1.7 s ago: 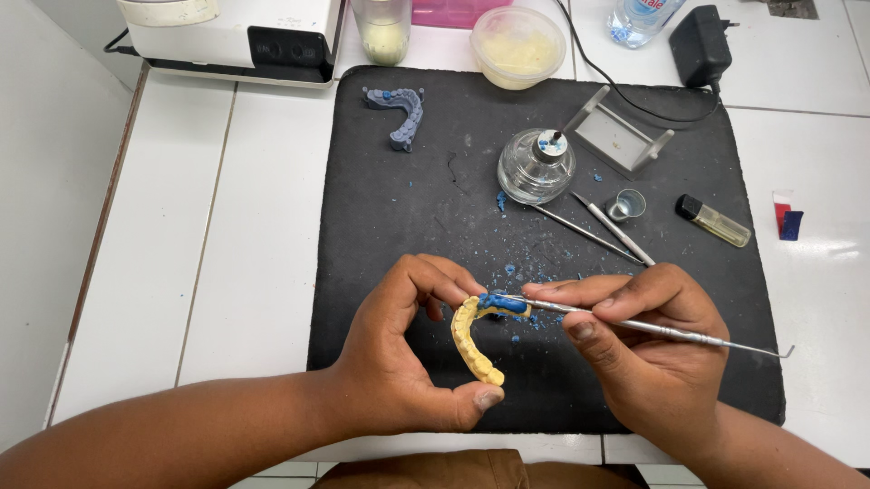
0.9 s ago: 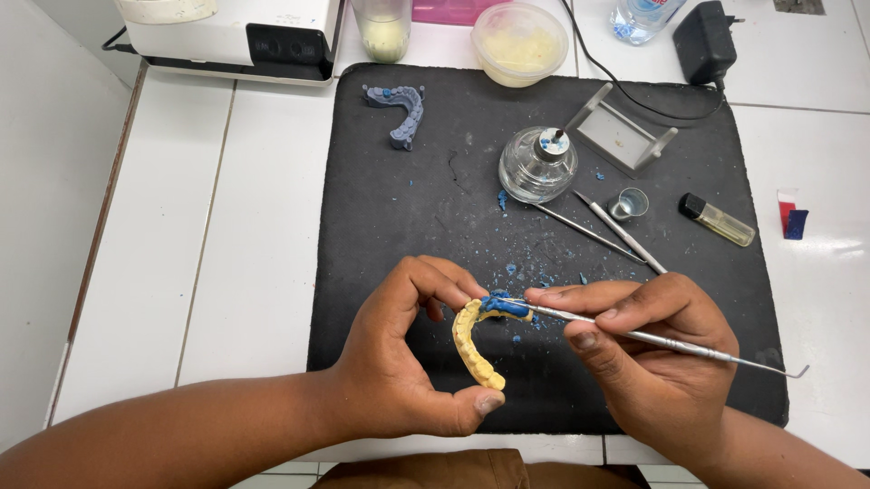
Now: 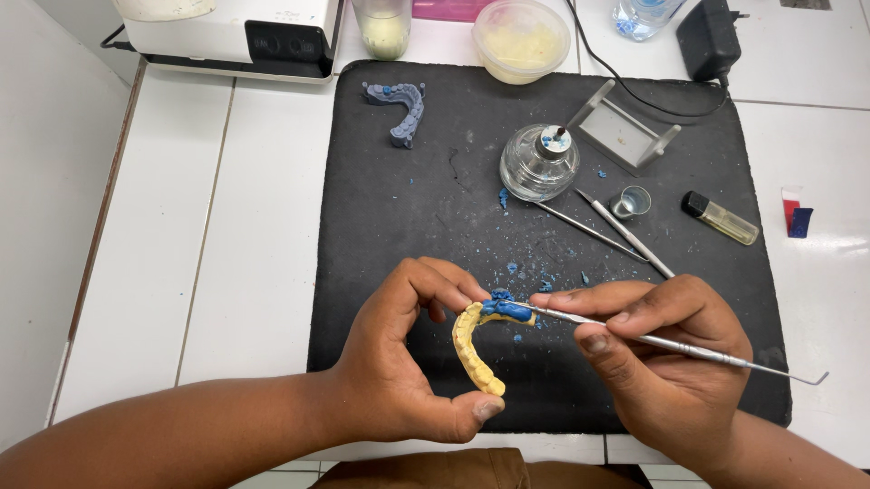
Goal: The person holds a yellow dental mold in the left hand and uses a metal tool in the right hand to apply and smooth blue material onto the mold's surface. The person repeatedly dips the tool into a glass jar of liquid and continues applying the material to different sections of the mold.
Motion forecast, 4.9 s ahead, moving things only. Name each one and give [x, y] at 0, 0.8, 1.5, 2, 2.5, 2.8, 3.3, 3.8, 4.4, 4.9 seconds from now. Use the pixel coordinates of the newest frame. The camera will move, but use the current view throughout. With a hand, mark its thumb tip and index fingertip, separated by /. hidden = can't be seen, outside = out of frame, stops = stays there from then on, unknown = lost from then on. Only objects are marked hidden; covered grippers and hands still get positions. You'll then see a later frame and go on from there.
yellow dental mold with blue wax: [465, 331] [467, 338] [467, 347] [447, 316] [444, 307] [445, 305] [444, 307] [445, 307] [445, 309] [455, 314]
double-ended metal wax tool with hooked tips: [661, 344] [683, 350] [716, 295] [669, 226] [662, 236] [655, 239] [648, 243] [648, 240] [683, 215] [685, 165]
left hand: [487, 410]/[460, 304] [487, 408]/[463, 316] [489, 408]/[462, 329] [475, 389]/[441, 288] [466, 368]/[444, 282] [468, 368]/[445, 283] [469, 374]/[444, 284] [469, 373]/[447, 284] [467, 372]/[446, 284] [475, 375]/[456, 291]
right hand: [598, 335]/[618, 324] [628, 337]/[651, 321] [648, 274]/[671, 269] [604, 224]/[619, 223] [591, 249]/[613, 251] [587, 256]/[608, 256] [583, 260]/[607, 260] [583, 260]/[607, 258] [619, 213]/[632, 214] [637, 145]/[646, 143]

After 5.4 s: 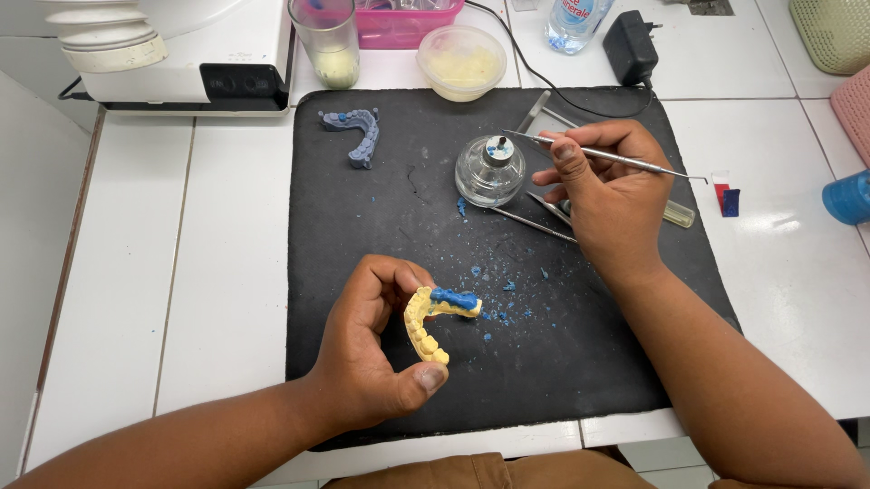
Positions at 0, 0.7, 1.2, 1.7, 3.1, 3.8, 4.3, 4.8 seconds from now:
yellow dental mold with blue wax: [416, 308] [415, 304] [362, 254] [374, 260] [389, 270] [397, 276] [421, 320] [424, 323]
double-ended metal wax tool with hooked tips: [606, 156] [608, 157] [590, 238] [556, 246] [602, 170] [601, 184] [597, 326] [600, 343]
left hand: [437, 363]/[416, 290] [432, 360]/[415, 288] [381, 299]/[358, 238] [394, 305]/[373, 243] [409, 317]/[388, 256] [421, 330]/[397, 261] [452, 387]/[413, 301] [455, 391]/[416, 303]
right hand: [562, 142]/[570, 141] [570, 138]/[576, 140] [563, 238]/[566, 238] [518, 258]/[524, 255] [556, 156]/[562, 146] [568, 174]/[571, 166] [544, 322]/[553, 314] [542, 342]/[551, 325]

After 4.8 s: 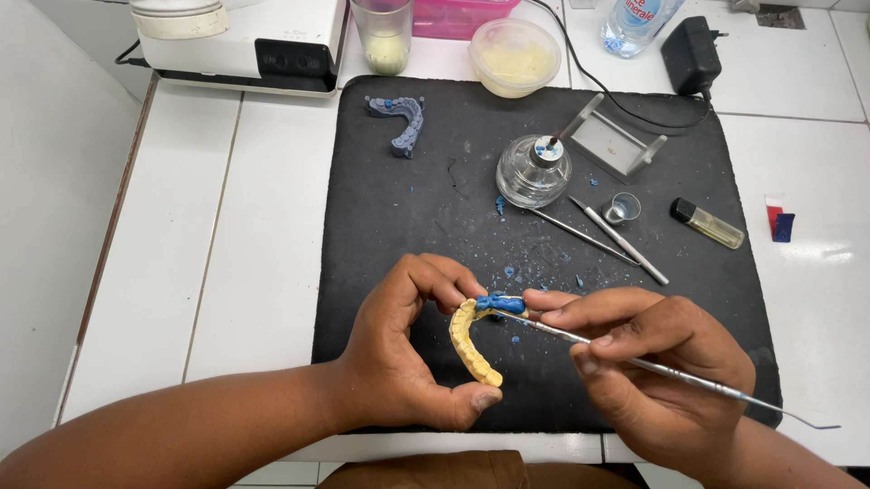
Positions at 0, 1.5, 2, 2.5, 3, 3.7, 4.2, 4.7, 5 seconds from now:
yellow dental mold with blue wax: [462, 325] [463, 323] [462, 325] [460, 309] [457, 287] [476, 292] [474, 293] [475, 311] [473, 333]
double-ended metal wax tool with hooked tips: [652, 367] [656, 369] [655, 368] [684, 342] [698, 307] [665, 269] [624, 262] [609, 281] [601, 273]
left hand: [489, 397]/[456, 304] [490, 401]/[457, 301] [490, 404]/[454, 309] [467, 371]/[458, 290] [422, 309]/[469, 277] [419, 283]/[497, 277] [412, 289]/[497, 280] [441, 364]/[499, 287] [466, 404]/[501, 298]
right hand: [587, 357]/[600, 341] [586, 361]/[597, 345] [587, 361]/[598, 345] [639, 332]/[656, 322] [646, 294]/[657, 294] [601, 256]/[610, 247] [571, 263]/[576, 255] [566, 279]/[564, 259] [575, 276]/[557, 254]

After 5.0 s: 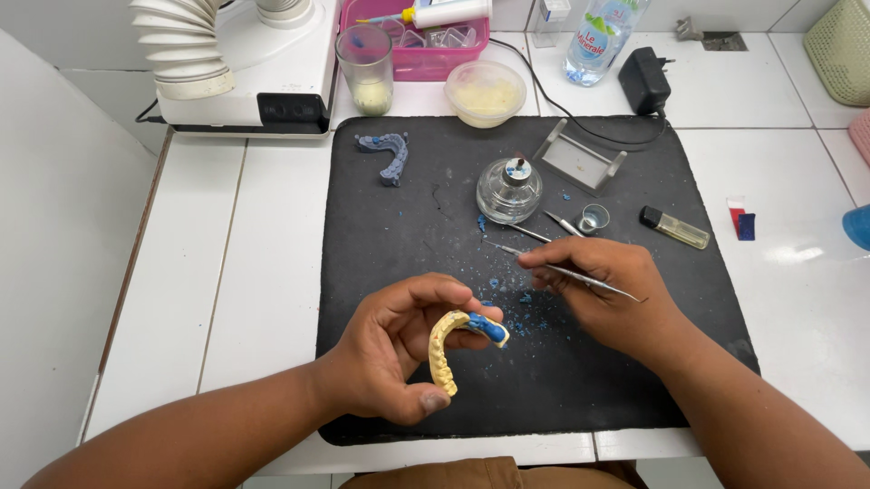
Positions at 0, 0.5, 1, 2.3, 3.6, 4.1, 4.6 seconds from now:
yellow dental mold with blue wax: [446, 327] [436, 341] [448, 360] [472, 347] [466, 347] [458, 312] [425, 261]
double-ended metal wax tool with hooked tips: [568, 273] [586, 249] [541, 317] [581, 307] [606, 295] [641, 257] [613, 239]
left hand: [442, 391]/[471, 296] [462, 402]/[450, 301] [469, 418]/[455, 339] [472, 385]/[503, 300] [474, 385]/[497, 298] [458, 335]/[485, 270] [428, 275]/[444, 228]
right hand: [546, 278]/[527, 258] [553, 259]/[549, 253] [499, 360]/[503, 306] [539, 340]/[547, 299] [584, 304]/[578, 297] [588, 258]/[596, 252] [557, 266]/[569, 262]

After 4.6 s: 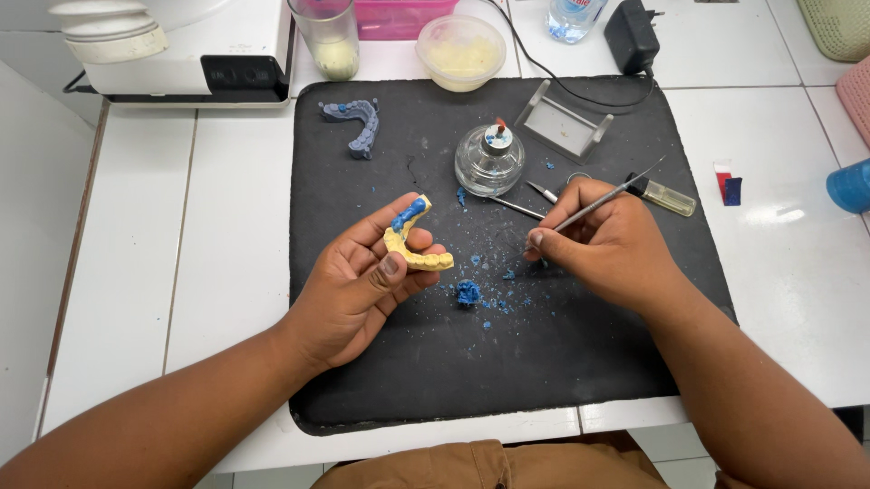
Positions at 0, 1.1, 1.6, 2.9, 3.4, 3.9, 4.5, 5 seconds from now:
double-ended metal wax tool with hooked tips: [593, 206] [567, 238] [568, 242] [562, 240] [566, 235] [627, 128] [599, 116] [598, 117]
left hand: [398, 254]/[415, 203] [404, 258]/[420, 206] [407, 259]/[422, 207] [407, 260]/[424, 208] [406, 260]/[421, 210] [400, 266]/[419, 213] [400, 270]/[423, 220] [401, 266]/[417, 215]
right hand: [535, 237]/[548, 233] [521, 280]/[532, 275] [522, 285]/[532, 280] [518, 280]/[533, 275] [522, 272]/[543, 272] [584, 122]/[584, 129] [556, 104]/[556, 112] [555, 107]/[557, 113]

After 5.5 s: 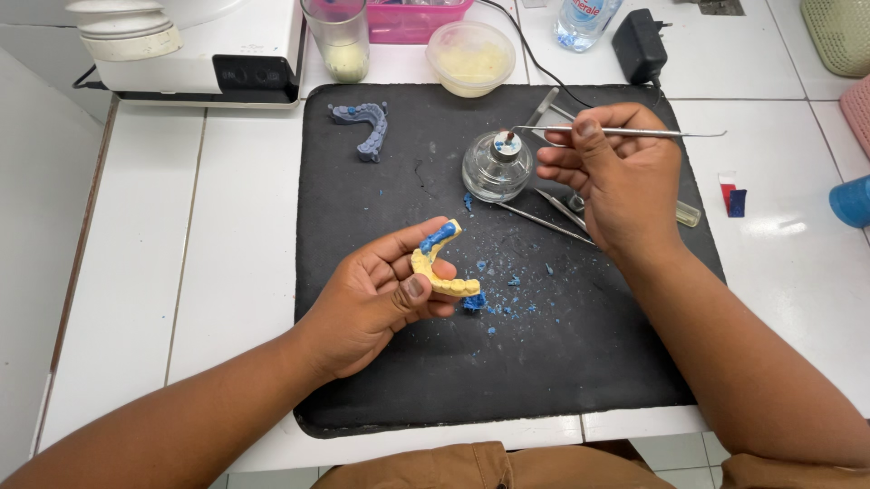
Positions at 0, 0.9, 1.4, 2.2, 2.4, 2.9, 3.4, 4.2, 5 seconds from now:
yellow dental mold with blue wax: [423, 262] [443, 304] [443, 307] [445, 316] [446, 314] [448, 317] [449, 319] [456, 322] [452, 310]
double-ended metal wax tool with hooked tips: [618, 132] [610, 252] [615, 270] [621, 280] [620, 282] [630, 288] [632, 296] [661, 140] [628, 141]
left hand: [427, 275]/[443, 226] [432, 310]/[482, 270] [439, 315]/[486, 270] [437, 319]/[487, 278] [438, 324]/[488, 276] [443, 321]/[491, 279] [443, 323]/[491, 281] [462, 352]/[485, 279] [459, 328]/[479, 267]
right hand: [586, 115]/[580, 119] [554, 266]/[571, 247] [546, 283]/[563, 267] [550, 291]/[566, 278] [553, 291]/[568, 281] [552, 297]/[570, 286] [553, 302]/[573, 290] [601, 124]/[616, 125] [568, 128]/[582, 133]

